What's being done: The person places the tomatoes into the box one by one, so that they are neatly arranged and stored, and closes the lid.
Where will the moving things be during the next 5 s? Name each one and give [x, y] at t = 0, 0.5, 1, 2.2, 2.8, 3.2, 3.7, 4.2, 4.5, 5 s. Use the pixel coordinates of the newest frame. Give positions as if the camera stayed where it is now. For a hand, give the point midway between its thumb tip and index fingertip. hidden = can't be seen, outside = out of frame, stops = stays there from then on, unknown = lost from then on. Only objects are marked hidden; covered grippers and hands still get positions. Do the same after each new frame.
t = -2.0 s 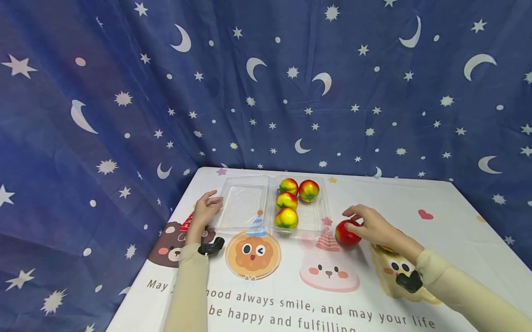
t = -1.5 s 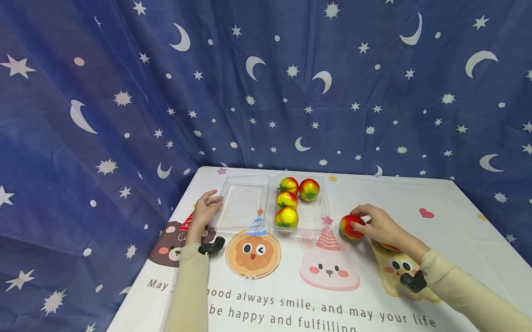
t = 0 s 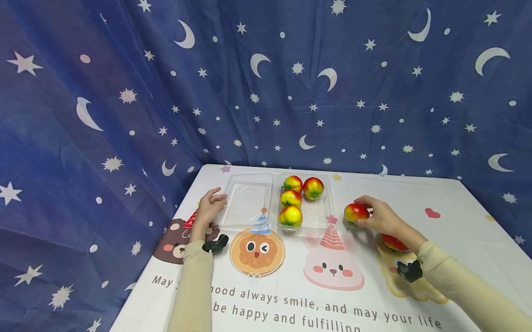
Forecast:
red and yellow tomato: [357, 214] [354, 205] [347, 199] [315, 194] [315, 198] [313, 203] stops
right hand: [354, 212] [353, 202] [347, 193] [318, 188] [317, 193] [315, 196] [318, 195] [336, 201] [354, 210] [387, 225]

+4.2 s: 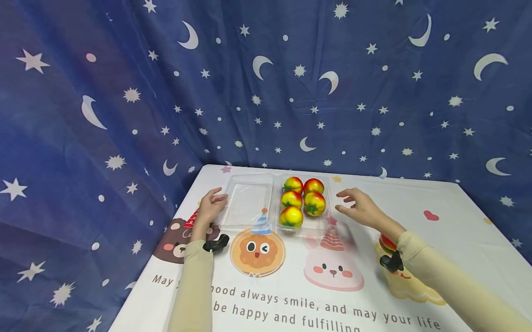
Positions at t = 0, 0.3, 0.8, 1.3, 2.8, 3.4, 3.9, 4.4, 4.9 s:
red and yellow tomato: [392, 242] [392, 242] [399, 241] [410, 241] [416, 236] [390, 225] [364, 213] [343, 210] [323, 212]
right hand: [336, 202] [354, 211] [386, 226] [404, 230] [416, 231] [389, 220] [365, 207] [343, 205] [323, 208]

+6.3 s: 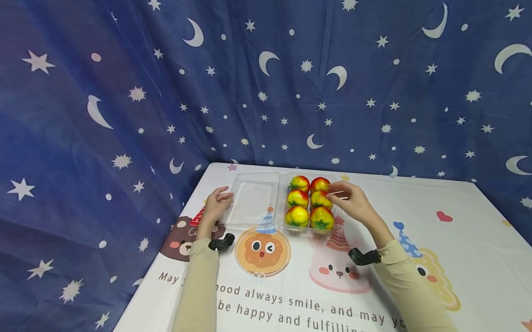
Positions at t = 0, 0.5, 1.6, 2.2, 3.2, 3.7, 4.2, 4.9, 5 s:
left hand: [230, 193] [230, 192] [229, 180] [228, 171] [231, 162] [231, 159] [234, 158] [243, 161] [245, 161]
right hand: [326, 193] [335, 184] [342, 191] stops

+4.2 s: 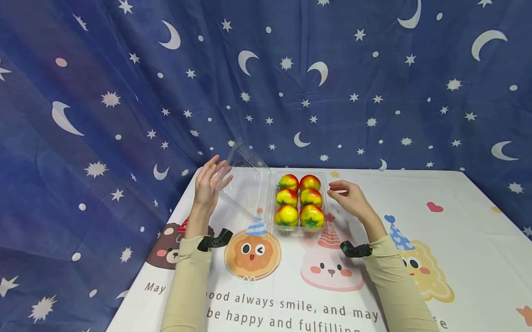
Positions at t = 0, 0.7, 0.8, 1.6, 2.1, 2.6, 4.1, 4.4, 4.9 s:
left hand: [217, 160] [227, 162] [229, 162] [249, 168] [257, 171] [259, 173] [266, 174] stops

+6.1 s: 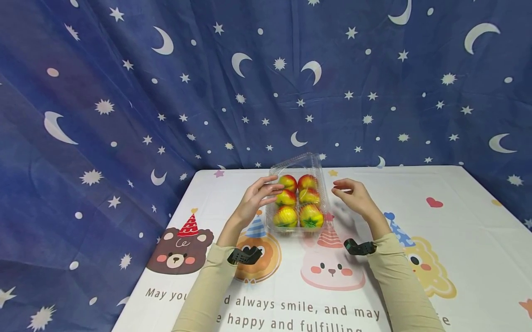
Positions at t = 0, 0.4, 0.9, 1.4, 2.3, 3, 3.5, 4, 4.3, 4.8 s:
left hand: [275, 182] [279, 184] [286, 189] [289, 191] stops
right hand: [332, 187] [334, 186] [334, 186] [330, 195] [328, 207] [327, 207] stops

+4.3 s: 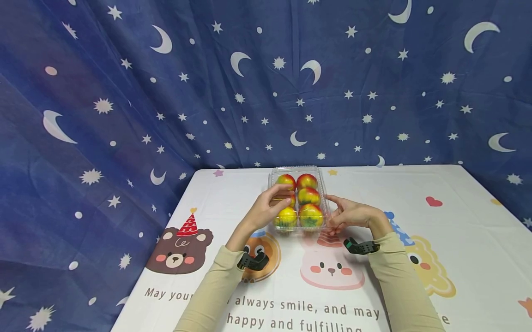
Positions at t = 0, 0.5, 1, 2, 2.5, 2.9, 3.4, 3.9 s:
left hand: [291, 194] [292, 195] [293, 196] [300, 208] stops
right hand: [326, 210] [325, 210] [325, 212] [333, 180] [323, 168] [319, 170] [316, 175] [317, 175]

